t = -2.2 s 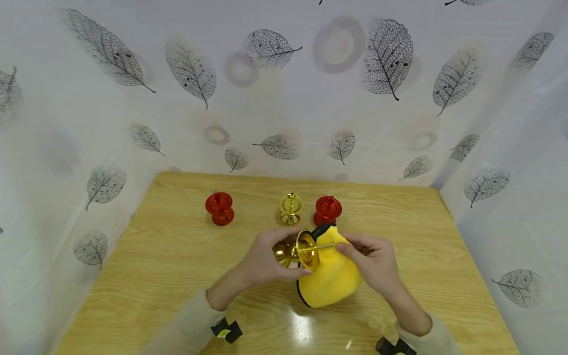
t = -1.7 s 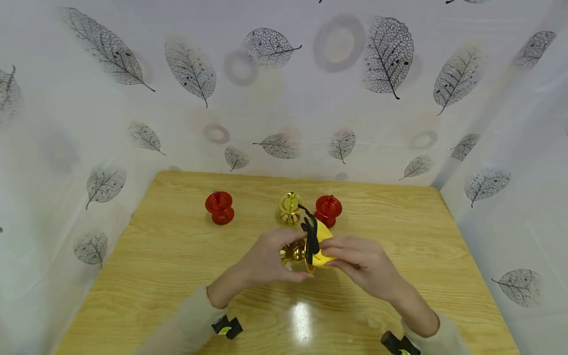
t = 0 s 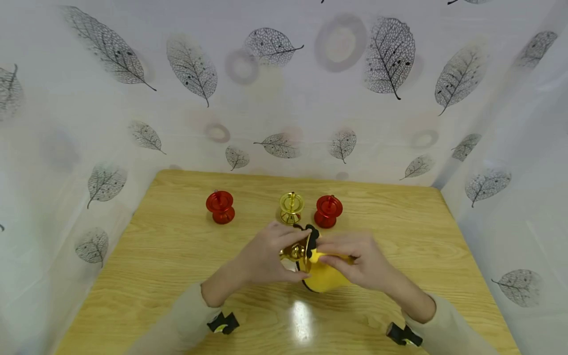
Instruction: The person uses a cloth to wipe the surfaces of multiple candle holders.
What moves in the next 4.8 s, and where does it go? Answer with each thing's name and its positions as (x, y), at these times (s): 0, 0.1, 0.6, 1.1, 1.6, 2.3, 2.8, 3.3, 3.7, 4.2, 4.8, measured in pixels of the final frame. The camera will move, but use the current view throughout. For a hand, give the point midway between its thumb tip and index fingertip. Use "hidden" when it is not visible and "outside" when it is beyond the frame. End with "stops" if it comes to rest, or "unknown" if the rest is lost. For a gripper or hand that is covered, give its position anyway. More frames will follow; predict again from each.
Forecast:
gold candle holder: (297, 251) (295, 253) (299, 251) (296, 249) (298, 239) (306, 248) stops
yellow and black cloth: (322, 263) (316, 247) (323, 272) (330, 268) (317, 228) (324, 246) (326, 250) (325, 246) (329, 258) (327, 252) (331, 262)
left hand: (311, 256) (311, 259) (310, 256) (310, 251) (309, 237) stops
right hand: (316, 256) (315, 263) (317, 251) (339, 236) (325, 246) (332, 248) (322, 249) (330, 250) (324, 252) (329, 252) (324, 252)

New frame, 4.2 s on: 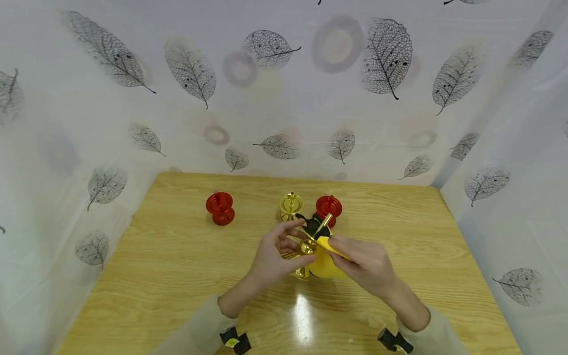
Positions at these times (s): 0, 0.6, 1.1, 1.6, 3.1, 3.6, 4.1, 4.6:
gold candle holder: (307, 248) (305, 247) (303, 248) (301, 246) (294, 241) (303, 248) (303, 258) (302, 261)
yellow and black cloth: (326, 251) (330, 261) (326, 254) (326, 270) (347, 254) (348, 240) (327, 254) (319, 250)
left hand: (309, 239) (310, 240) (308, 241) (306, 240) (299, 242) (303, 253) (302, 261) (300, 264)
right hand: (328, 251) (323, 252) (327, 252) (320, 245) (364, 237) (356, 223) (325, 243) (323, 258)

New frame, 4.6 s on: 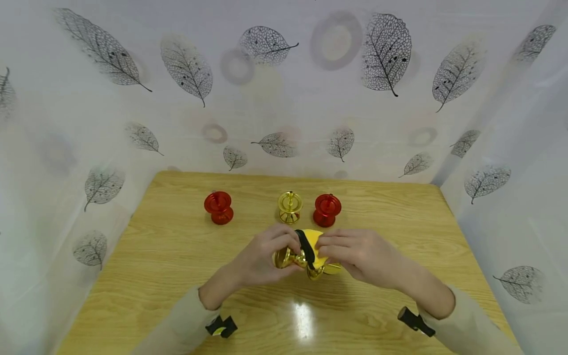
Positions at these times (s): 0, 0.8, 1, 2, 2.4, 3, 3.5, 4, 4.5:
gold candle holder: (300, 260) (309, 269) (308, 269) (304, 270) (305, 269) (302, 266) (300, 249) (301, 235) (294, 222)
yellow and black cloth: (318, 249) (324, 289) (326, 272) (333, 273) (330, 276) (330, 270) (309, 289) (311, 279) (303, 272)
left hand: (298, 263) (306, 273) (306, 273) (302, 274) (302, 273) (301, 270) (301, 252) (303, 237) (298, 226)
right hand: (322, 257) (325, 249) (326, 250) (323, 260) (323, 251) (323, 253) (316, 238) (320, 233) (315, 238)

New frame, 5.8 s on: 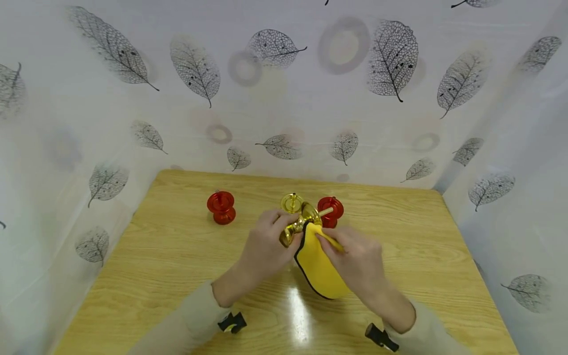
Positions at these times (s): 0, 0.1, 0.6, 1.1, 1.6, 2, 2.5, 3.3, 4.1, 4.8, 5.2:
gold candle holder: (299, 225) (299, 222) (298, 242) (301, 230) (298, 240) (299, 227) (297, 237) (284, 213) (308, 229) stops
yellow and black cloth: (320, 261) (320, 261) (328, 267) (324, 262) (325, 264) (319, 259) (323, 264) (327, 247) (326, 241) (326, 226) (325, 232)
left hand: (300, 227) (300, 226) (303, 238) (301, 232) (301, 240) (299, 230) (297, 239) (291, 214) (310, 230) stops
right hand: (320, 236) (320, 237) (321, 231) (320, 234) (319, 231) (318, 235) (317, 233) (339, 226) (335, 224) (322, 239) (327, 234)

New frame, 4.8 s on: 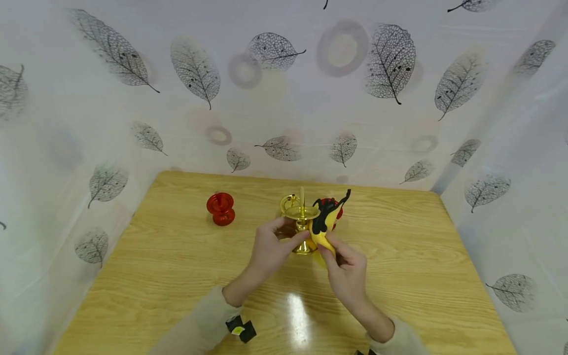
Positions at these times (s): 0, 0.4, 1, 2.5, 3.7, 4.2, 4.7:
yellow and black cloth: (325, 227) (324, 232) (325, 229) (327, 238) (325, 242) (326, 234) (326, 241)
right hand: (321, 240) (326, 234) (325, 236) (331, 234) (330, 232) (322, 240) (330, 237)

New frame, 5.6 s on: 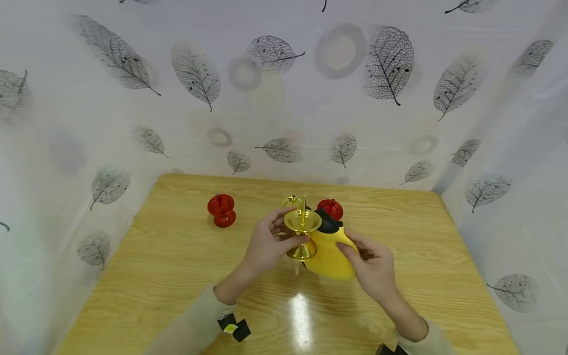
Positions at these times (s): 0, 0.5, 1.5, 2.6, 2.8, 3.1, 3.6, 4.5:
gold candle holder: (302, 234) (271, 222) (259, 212) stops
yellow and black cloth: (331, 248) (343, 250) (365, 254) (366, 258) (365, 257) (366, 257) (365, 257) (349, 254)
red candle holder: (222, 210) (222, 210) (222, 210) (222, 210) (222, 210) (222, 210) (221, 209) (242, 220)
left hand: (302, 224) (270, 217) (257, 207) (226, 224) (213, 221) (214, 213) (220, 206) (246, 219)

